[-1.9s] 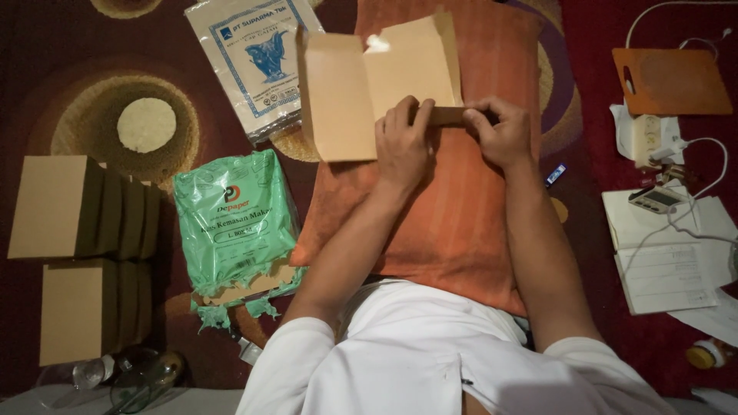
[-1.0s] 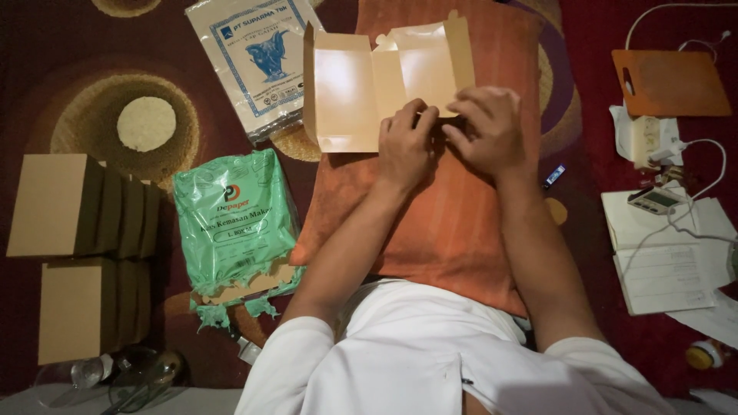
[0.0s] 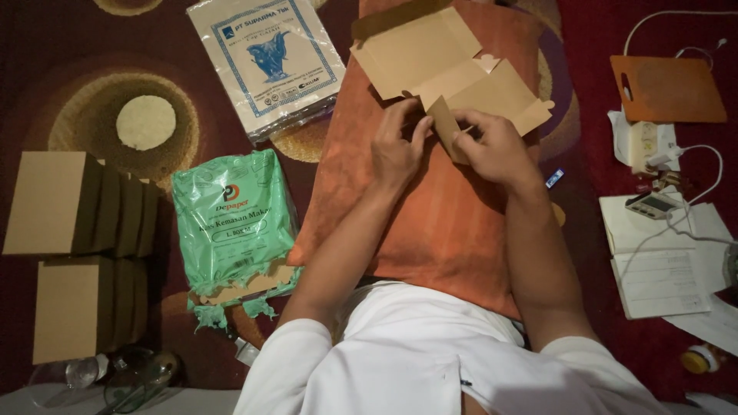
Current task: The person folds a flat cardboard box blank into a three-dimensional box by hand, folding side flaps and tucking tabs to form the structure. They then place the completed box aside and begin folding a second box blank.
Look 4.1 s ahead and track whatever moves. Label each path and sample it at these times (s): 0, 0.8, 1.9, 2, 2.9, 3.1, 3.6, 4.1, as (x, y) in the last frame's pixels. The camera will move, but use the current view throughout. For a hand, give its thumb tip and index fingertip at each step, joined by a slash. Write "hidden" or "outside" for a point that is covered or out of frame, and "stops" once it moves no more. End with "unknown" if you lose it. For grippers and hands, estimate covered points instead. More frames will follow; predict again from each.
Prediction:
brown cardboard box blank: (450, 78) (447, 80) (462, 84) (465, 87) (477, 82) (481, 80) stops
left hand: (431, 117)/(416, 99) (423, 112)/(398, 98) (414, 111)/(422, 105) (420, 112)/(428, 110) (430, 127)/(436, 126) (431, 129)/(435, 133) (438, 134)/(435, 133) (425, 113)/(428, 102)
right hand: (452, 130)/(440, 112) (453, 131)/(443, 119) (438, 127)/(429, 121) (441, 125)/(435, 123) (444, 120)/(455, 142) (448, 124)/(462, 140) (457, 127)/(469, 146) (449, 132)/(465, 140)

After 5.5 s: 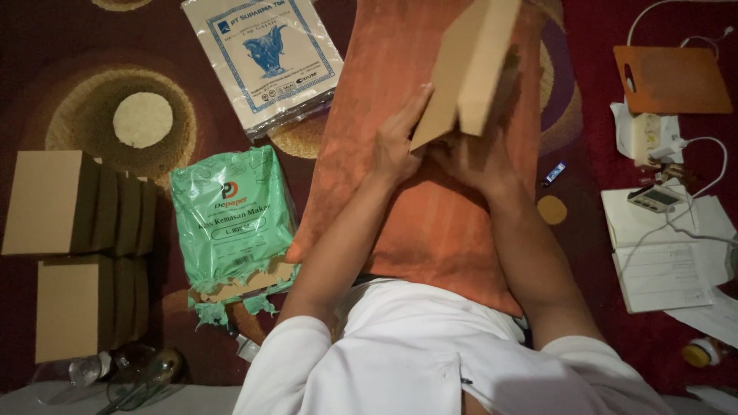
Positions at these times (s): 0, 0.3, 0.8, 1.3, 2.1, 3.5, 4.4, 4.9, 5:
brown cardboard box blank: (473, 71) (445, 85) (429, 86) (405, 75) (445, 60) (453, 60) (495, 100) (496, 96) (497, 93)
left hand: (437, 130)/(428, 89) (402, 109)/(407, 104) (379, 97)/(382, 97) (355, 90)/(363, 130) (344, 102)/(348, 77) (437, 131)/(435, 131) (436, 139)/(439, 119) (440, 136)/(436, 118) (432, 127)/(423, 110)
right hand: (432, 141)/(424, 128) (479, 115)/(482, 109) (523, 78)/(503, 68) (543, 78)/(536, 68) (516, 95)/(530, 56) (471, 126)/(468, 117) (452, 120)/(449, 119) (452, 117)/(451, 115) (447, 120)/(448, 116)

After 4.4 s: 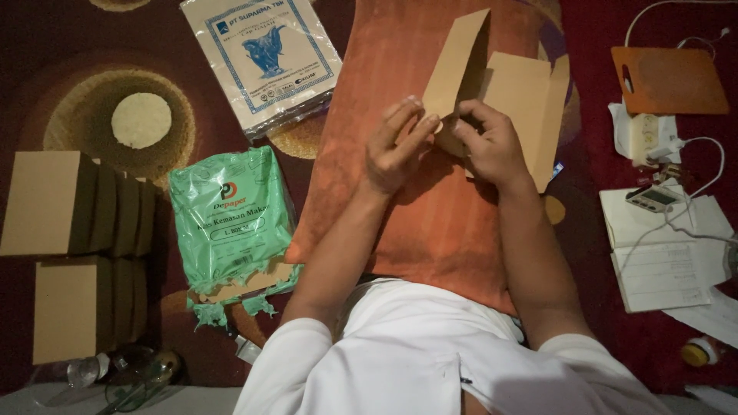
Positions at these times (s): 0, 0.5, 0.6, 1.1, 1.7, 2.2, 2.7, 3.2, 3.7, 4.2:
left hand: (435, 137)/(438, 118) (439, 134)/(434, 116) (431, 126)/(422, 108) (426, 117)/(398, 104) (423, 113)/(398, 107) (423, 116)/(396, 115) (432, 122)/(409, 100) (429, 125)/(409, 101) (421, 114)/(421, 96) (428, 123)/(433, 121)
right hand: (451, 118)/(448, 118) (451, 115)/(450, 114) (446, 119)/(447, 114) (447, 114)/(448, 110) (438, 121)/(443, 117) (438, 124)/(440, 120) (442, 121)/(449, 118) (437, 129)/(443, 110) (435, 127)/(441, 120) (431, 134)/(444, 141)

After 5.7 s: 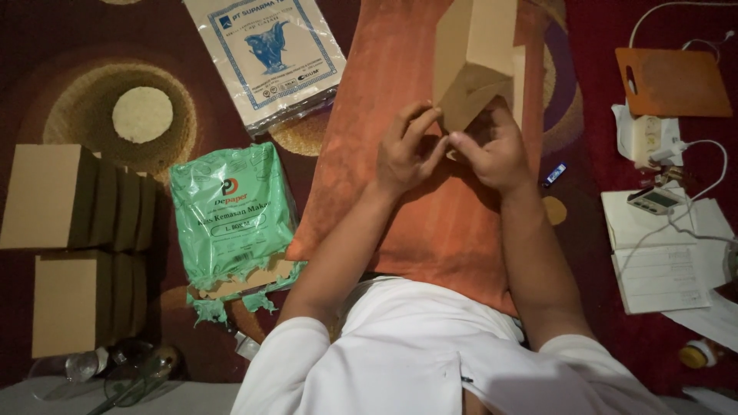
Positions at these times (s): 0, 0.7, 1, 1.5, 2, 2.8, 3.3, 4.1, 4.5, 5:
brown cardboard box blank: (479, 63) (464, 68) (465, 70) (494, 74) (491, 75) (487, 84) (487, 86) (479, 83) (494, 83) (498, 82)
left hand: (449, 137)/(439, 110) (451, 136)/(426, 99) (445, 135)/(432, 100) (437, 138)/(445, 110) (438, 136)/(439, 107) (444, 132)/(437, 133) (441, 131)/(433, 136) (443, 130)/(436, 130) (446, 133)/(457, 129) (440, 126)/(447, 109)
right hand: (452, 134)/(467, 109) (473, 105)/(486, 96) (470, 112)/(478, 96) (488, 107)/(506, 75) (467, 115)/(483, 101) (454, 136)/(474, 150) (463, 150)/(462, 137) (445, 145)/(448, 128) (446, 133)/(472, 145) (447, 138)/(478, 148)

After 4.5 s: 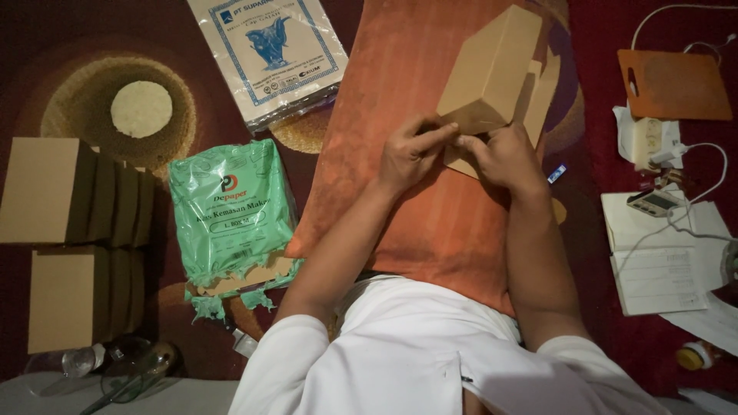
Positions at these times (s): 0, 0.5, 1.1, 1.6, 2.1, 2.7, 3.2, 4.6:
brown cardboard box blank: (498, 83) (502, 82) (476, 88) (422, 64) (443, 66) (465, 97) (467, 105) (454, 84)
left hand: (449, 133)/(460, 129) (443, 125)/(451, 108) (422, 123)/(396, 71) (395, 114)/(379, 81) (419, 129)/(417, 115) (381, 94)/(396, 91) (404, 97)/(393, 89) (485, 168)/(464, 115)
right hand: (449, 133)/(475, 145) (449, 137)/(480, 147) (445, 159)/(452, 155) (457, 126)/(467, 110) (489, 93)/(510, 65) (519, 92)/(518, 83) (550, 89)/(530, 65) (476, 166)/(512, 97)

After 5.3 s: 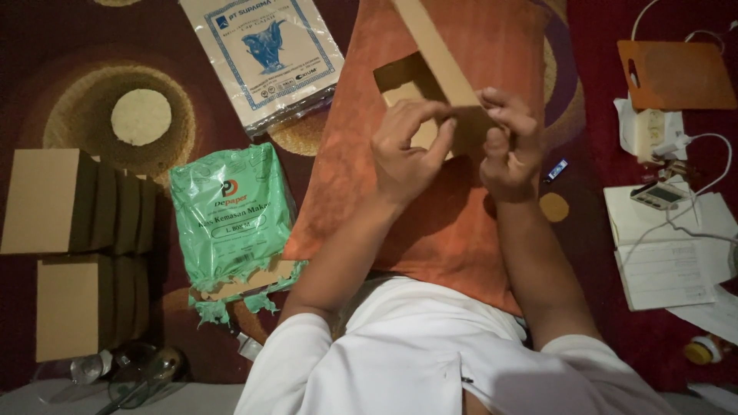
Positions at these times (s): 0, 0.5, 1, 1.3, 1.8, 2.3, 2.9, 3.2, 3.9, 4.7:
brown cardboard box blank: (438, 81) (413, 87) (407, 84) (406, 85) (406, 84) (404, 92) (451, 83) (472, 105) (495, 80) (508, 80)
left hand: (452, 117)/(451, 109) (459, 125)/(450, 132) (457, 125)/(448, 132) (459, 128)/(452, 132) (460, 130)/(462, 130) (464, 141)/(468, 127) (435, 128)/(438, 114) (423, 97)/(374, 33) (436, 127)/(438, 101) (457, 132)/(457, 119)
right hand: (495, 127)/(490, 110) (481, 129)/(482, 123) (474, 134)/(472, 125) (477, 134)/(472, 126) (462, 131)/(469, 123) (463, 130)/(476, 126) (546, 101)/(554, 83) (564, 102)/(567, 89) (481, 125)/(486, 107) (478, 116)/(489, 117)

